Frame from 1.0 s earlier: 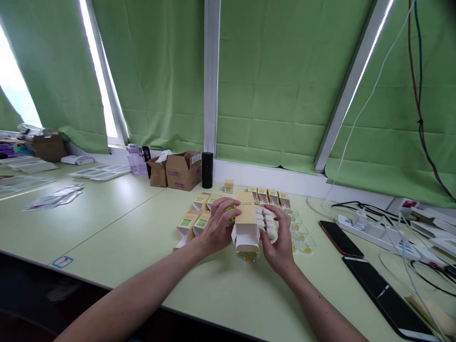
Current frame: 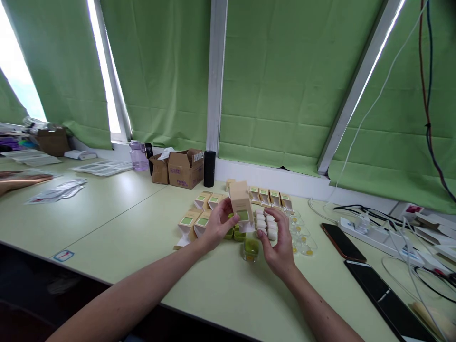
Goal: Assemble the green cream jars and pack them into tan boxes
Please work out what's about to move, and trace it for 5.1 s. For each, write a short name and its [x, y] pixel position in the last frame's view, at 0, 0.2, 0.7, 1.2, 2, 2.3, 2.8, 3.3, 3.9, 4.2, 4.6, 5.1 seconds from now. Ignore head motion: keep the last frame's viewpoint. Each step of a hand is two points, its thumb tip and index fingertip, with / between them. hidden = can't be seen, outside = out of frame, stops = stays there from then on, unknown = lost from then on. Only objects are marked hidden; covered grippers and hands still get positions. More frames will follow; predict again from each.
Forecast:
tan cardboard product box: [241, 203] [244, 207] [249, 212] [251, 215] [251, 217] [251, 218] [252, 218] [254, 215] [252, 216] [250, 215] stops
left hand: [240, 217]/[238, 199] [239, 212]/[234, 194] [242, 213]/[239, 201] [246, 227]/[247, 210] [246, 223]/[247, 211] [248, 224]/[248, 212] [248, 225]/[249, 213] [251, 235]/[252, 206] [251, 233]/[250, 206] [248, 227]/[246, 207] [247, 226]/[245, 209] [247, 225]/[244, 210]
right hand: [261, 229]/[265, 212] [261, 229]/[261, 212] [260, 228]/[254, 214] [261, 225]/[258, 210] [257, 228]/[257, 212] [257, 227]/[258, 213] [259, 226]/[257, 213] [261, 224]/[261, 211] [260, 224]/[260, 210] [260, 227]/[257, 212] stops

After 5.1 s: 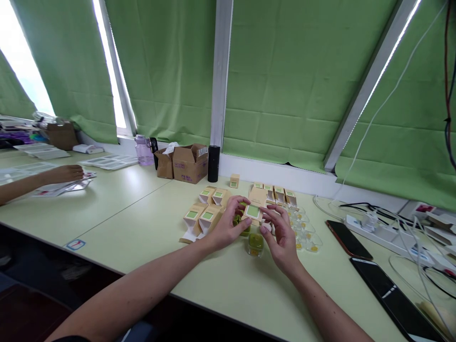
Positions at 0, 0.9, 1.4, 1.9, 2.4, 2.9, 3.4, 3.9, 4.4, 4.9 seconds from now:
tan cardboard product box: [254, 208] [255, 207] [255, 206] [255, 206] [261, 198] [250, 199] [247, 208] [240, 236] [243, 241] [245, 243]
left hand: [253, 220]/[250, 205] [254, 219]/[250, 206] [254, 218]/[249, 206] [253, 218]/[249, 206] [253, 220]/[254, 200] [249, 211]/[242, 194] [246, 220]/[244, 202] [234, 249]/[235, 227] [233, 243]/[236, 229] [240, 226]/[245, 227]
right hand: [262, 226]/[261, 209] [260, 224]/[261, 210] [262, 224]/[260, 211] [262, 223]/[260, 211] [260, 224]/[259, 208] [260, 229]/[260, 207] [266, 224]/[261, 223] [260, 244]/[257, 238] [262, 245]/[259, 237] [263, 247]/[259, 236]

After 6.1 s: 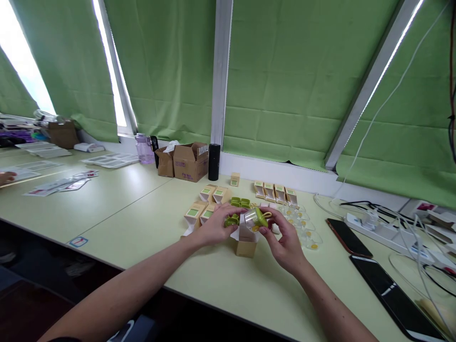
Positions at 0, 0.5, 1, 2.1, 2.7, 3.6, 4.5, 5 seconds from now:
clear cream jar with green lid: [256, 219] [257, 221] [252, 227] [245, 235] [246, 238] stops
right hand: [260, 226]/[259, 210] [260, 226]/[258, 213] [255, 233]/[254, 220] [252, 230]/[249, 234] [250, 232]/[246, 237] unknown

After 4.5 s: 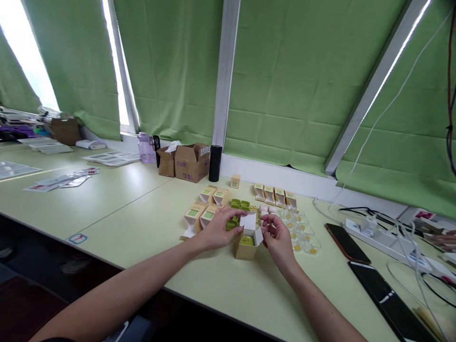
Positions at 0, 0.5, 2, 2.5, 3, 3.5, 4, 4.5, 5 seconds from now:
left hand: [241, 228]/[247, 216] [242, 231]/[244, 218] [238, 231]/[242, 230] [241, 231]/[243, 229] [242, 237]/[242, 238] [241, 238]/[240, 243] [241, 241]/[239, 246] [240, 230]/[242, 234] [238, 228]/[231, 238]
right hand: [259, 229]/[260, 221] [257, 230]/[259, 220] [254, 234]/[254, 225] [256, 237]/[256, 238] [258, 242]/[257, 245] [257, 245]/[259, 250] [257, 245]/[261, 254] [257, 247]/[254, 237] [264, 241]/[256, 225]

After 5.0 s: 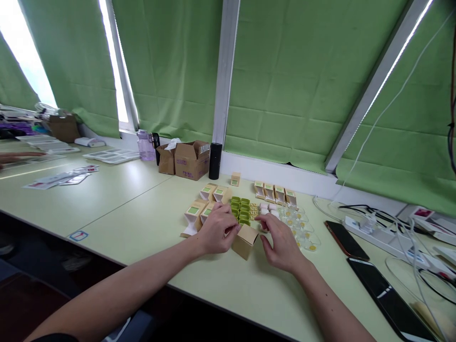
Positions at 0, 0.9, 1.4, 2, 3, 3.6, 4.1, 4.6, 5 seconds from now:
tan cardboard product box: [244, 241] [248, 242] [249, 240] [252, 207] [235, 185] stops
left hand: [238, 226]/[231, 236] [234, 231]/[237, 238] [246, 236]/[249, 223] [248, 216]/[256, 205] [234, 188]/[237, 182] [232, 194]/[235, 190] [232, 193]/[236, 189] [238, 191]/[242, 187] [243, 225]/[244, 222]
right hand: [264, 238]/[255, 222] [265, 236]/[255, 219] [270, 226]/[265, 212] [272, 225]/[268, 209] [268, 226]/[264, 211] [267, 227]/[262, 212] [266, 227]/[261, 213] [266, 228]/[258, 218] [259, 230]/[257, 230]

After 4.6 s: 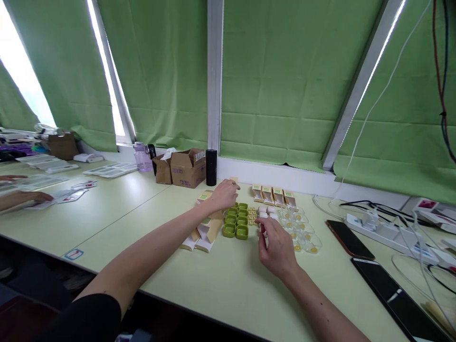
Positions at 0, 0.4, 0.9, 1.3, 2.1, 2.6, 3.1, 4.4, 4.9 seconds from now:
green square jar lid: [242, 233] [242, 233] [243, 233] [246, 229] [250, 225] [248, 224] [250, 223] [240, 216] [240, 215]
left hand: [235, 196]/[239, 192] [241, 232]/[242, 228] [240, 236]/[237, 239] [242, 234]/[243, 236] [241, 228]/[249, 218] [243, 223]/[245, 221] [240, 225]/[244, 222] [238, 224]/[240, 207] [239, 224]/[241, 207]
right hand: [263, 234]/[255, 224] [257, 236]/[255, 237] [257, 235]/[257, 236] [257, 237]/[252, 219] [254, 232]/[257, 215] [251, 234]/[253, 213] [251, 232]/[255, 220] [259, 236]/[252, 234] [256, 233]/[250, 232]

